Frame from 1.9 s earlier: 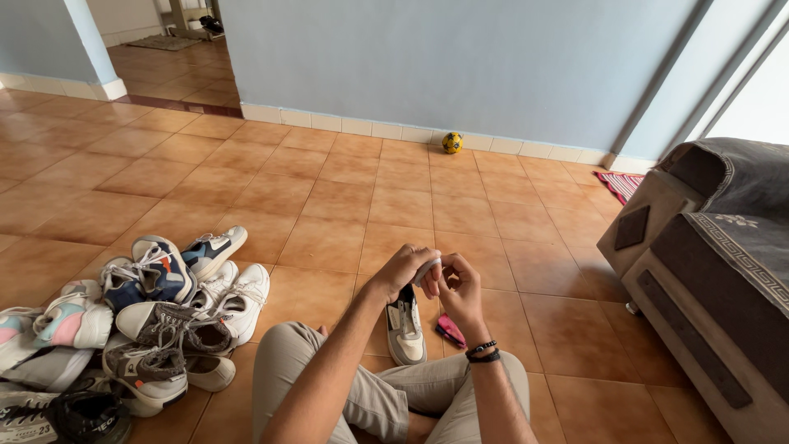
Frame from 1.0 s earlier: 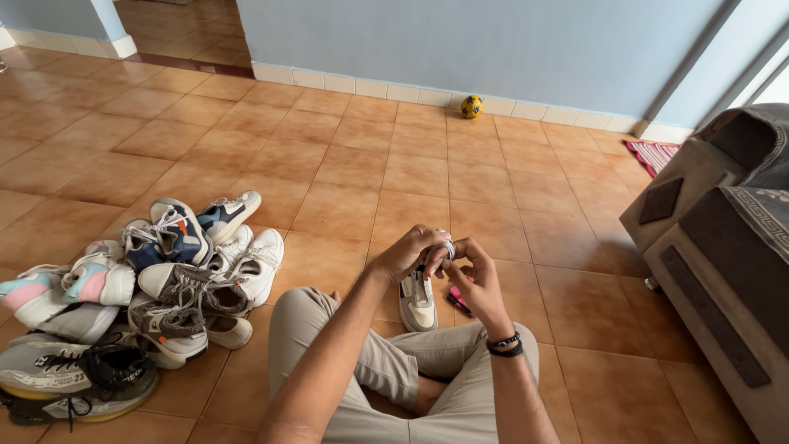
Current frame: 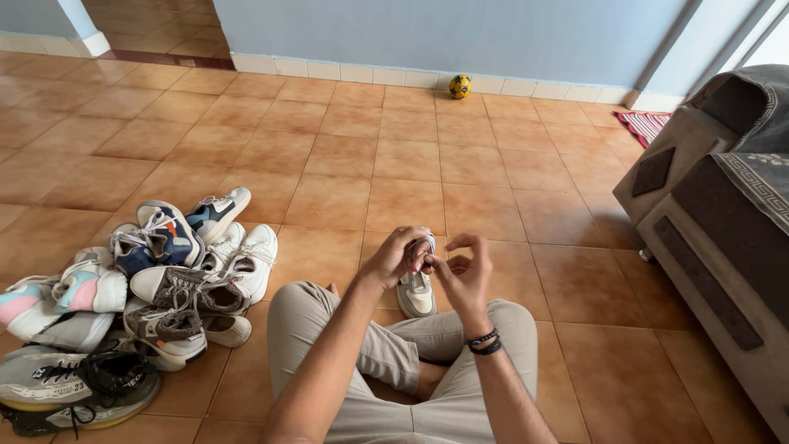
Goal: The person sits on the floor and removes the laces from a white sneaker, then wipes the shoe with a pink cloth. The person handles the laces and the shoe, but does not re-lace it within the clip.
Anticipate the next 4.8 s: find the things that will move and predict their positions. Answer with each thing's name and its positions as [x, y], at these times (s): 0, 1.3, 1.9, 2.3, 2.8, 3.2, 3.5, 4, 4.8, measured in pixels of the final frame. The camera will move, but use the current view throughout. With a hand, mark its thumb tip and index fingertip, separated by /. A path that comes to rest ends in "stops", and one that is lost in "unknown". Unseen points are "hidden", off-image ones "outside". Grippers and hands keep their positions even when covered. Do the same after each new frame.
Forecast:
white shoelace: [422, 248] [438, 266] [451, 276] [439, 276] [437, 283] [446, 277] [445, 281] [443, 291] [448, 290]
left hand: [424, 228]/[418, 252] [439, 247]/[439, 279] [450, 269]/[455, 297] [437, 262]/[438, 293] [441, 252]/[438, 298] [453, 274]/[440, 300] [446, 276]/[441, 299] [450, 296]/[435, 314] [446, 288]/[443, 311]
right hand: [433, 255]/[451, 246] [461, 261]/[460, 260] [473, 261]/[471, 256] [470, 277]/[453, 268] [455, 279]/[451, 271] [454, 277]/[452, 273] [456, 276]/[452, 274] [457, 293]/[452, 286] [452, 296]/[443, 274]

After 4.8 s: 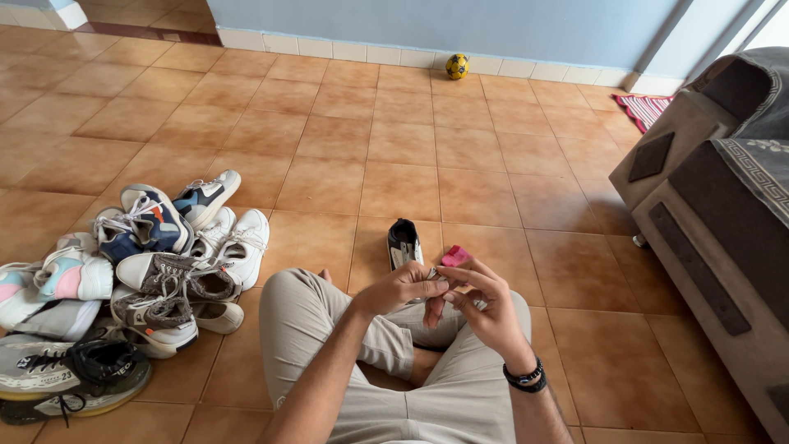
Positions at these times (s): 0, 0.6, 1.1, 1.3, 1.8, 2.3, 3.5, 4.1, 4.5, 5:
white shoelace: [444, 287] [445, 291] [444, 296] [444, 296] [445, 300] [447, 302] [451, 304] [454, 297] [459, 302] [457, 307]
left hand: [441, 285]/[438, 308] [444, 289]/[438, 317] [449, 300]/[441, 312] [451, 303]/[446, 312] [445, 306]/[441, 324] [447, 294]/[445, 325] [448, 298]/[445, 327] [451, 284]/[450, 313] [457, 293]/[449, 321] [449, 298]/[444, 328]
right hand: [447, 293]/[439, 270] [456, 294]/[451, 286] [455, 298]/[458, 288] [455, 300]/[457, 288] [452, 303]/[450, 295] [462, 299]/[453, 287] [456, 297]/[459, 296] [464, 295]/[460, 286] [466, 295]/[466, 296] [457, 296]/[451, 288]

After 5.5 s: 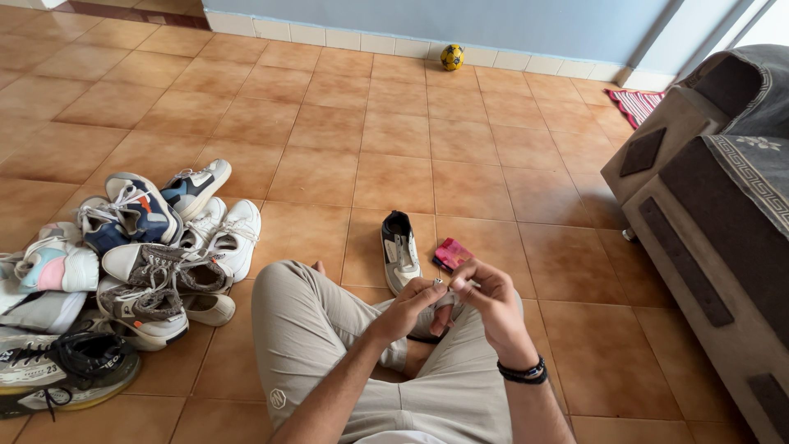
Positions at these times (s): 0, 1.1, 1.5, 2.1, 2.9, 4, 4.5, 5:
white shoelace: [449, 300] [441, 300] [446, 291] [459, 303] [451, 293] [447, 285] [440, 273] [447, 275]
left hand: [441, 285]/[442, 316] [431, 284]/[435, 309] [437, 272]/[441, 297] [457, 299]/[446, 332] [443, 287]/[442, 321] [439, 278]/[438, 302] [432, 269]/[456, 268] [442, 267]/[463, 267]
right hand: [458, 280]/[457, 286] [454, 298]/[439, 283] [453, 275]/[450, 273] [450, 279]/[440, 271] [460, 275]/[461, 280] [446, 289]/[445, 268] [445, 287]/[457, 277] [449, 284]/[454, 280]

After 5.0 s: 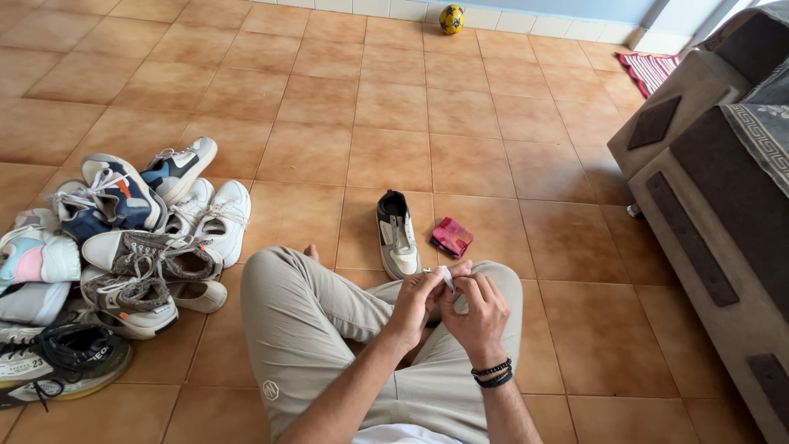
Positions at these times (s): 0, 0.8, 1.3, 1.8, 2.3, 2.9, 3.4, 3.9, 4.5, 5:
white shoelace: [446, 277] [523, 271] [624, 312] [707, 397] [700, 427] [670, 426] [682, 427] [683, 428] [696, 424] outside
left hand: [441, 269]/[465, 268] [511, 262]/[526, 265] [601, 302]/[591, 302] [641, 362]/[642, 364] [653, 411]/[655, 409] [660, 418]/[679, 403] [661, 417]/[683, 406] [663, 419]/[690, 410] [663, 412]/[698, 412] [640, 374]/[646, 364]
right hand: [449, 287]/[455, 284] [538, 282]/[541, 277] [637, 324]/[640, 319] [719, 409]/[723, 411] [717, 435]/[732, 427] [693, 434]/[698, 430] [708, 433]/[724, 427] [703, 438]/[709, 435] [697, 411]/[722, 410] [694, 394]/[711, 390]

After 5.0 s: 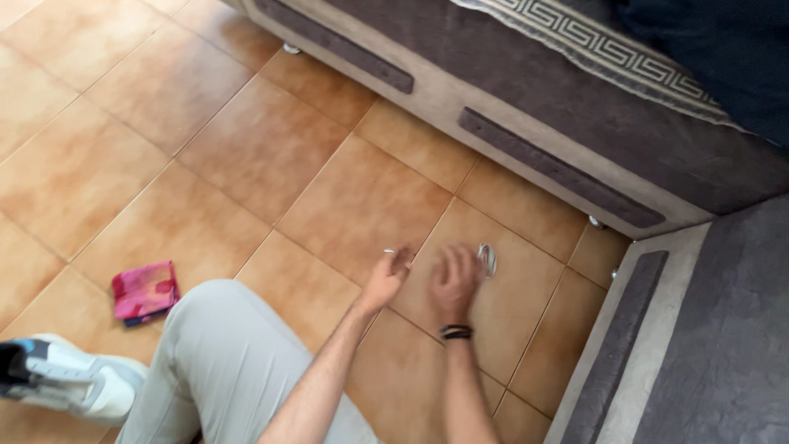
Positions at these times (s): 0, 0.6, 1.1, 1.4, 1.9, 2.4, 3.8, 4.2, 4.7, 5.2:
white unlaced sneaker with black collar: [68, 376] [68, 376] [68, 376] [64, 362] [86, 386] [57, 422] [105, 403] [105, 400] [100, 403] [97, 403]
pink cloth: [145, 292] [145, 292] [104, 293] [110, 286] [85, 324] [69, 389] [32, 424] [52, 398] [57, 397] [50, 419]
left hand: [407, 265]/[407, 245] [65, 348]/[71, 329] [24, 433]/outside outside outside outside outside outside outside outside
right hand: [440, 260]/[445, 246] [44, 391]/[0, 373] [55, 325]/[34, 310] [68, 341]/[51, 322] [21, 370]/[10, 355] outside outside outside outside outside

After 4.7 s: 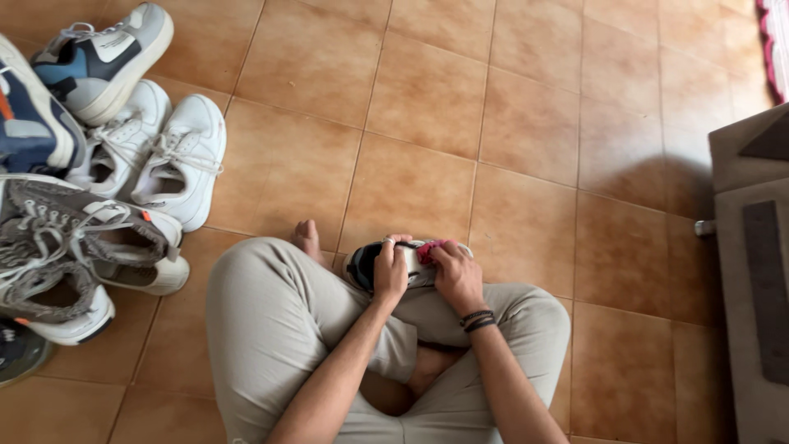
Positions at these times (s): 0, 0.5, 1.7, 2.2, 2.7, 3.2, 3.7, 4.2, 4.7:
pink cloth: [430, 253] [424, 263] [412, 259] [430, 256] [431, 253] [424, 254] [432, 262] [418, 275] [413, 280]
left hand: [396, 245]/[405, 238] [396, 244]/[405, 238] [405, 271]/[411, 251] [405, 269]/[412, 255] [410, 268]/[418, 257] [407, 267]/[412, 254] [409, 255]/[409, 258] [408, 248]/[405, 256] [403, 249]/[406, 258]
right hand: [439, 260]/[433, 252] [415, 285]/[417, 280] [422, 275]/[413, 256] [428, 268]/[420, 252] [437, 275]/[423, 257] [435, 275]/[419, 258] [438, 284]/[428, 268] [428, 297]/[416, 287] [419, 299]/[405, 285]

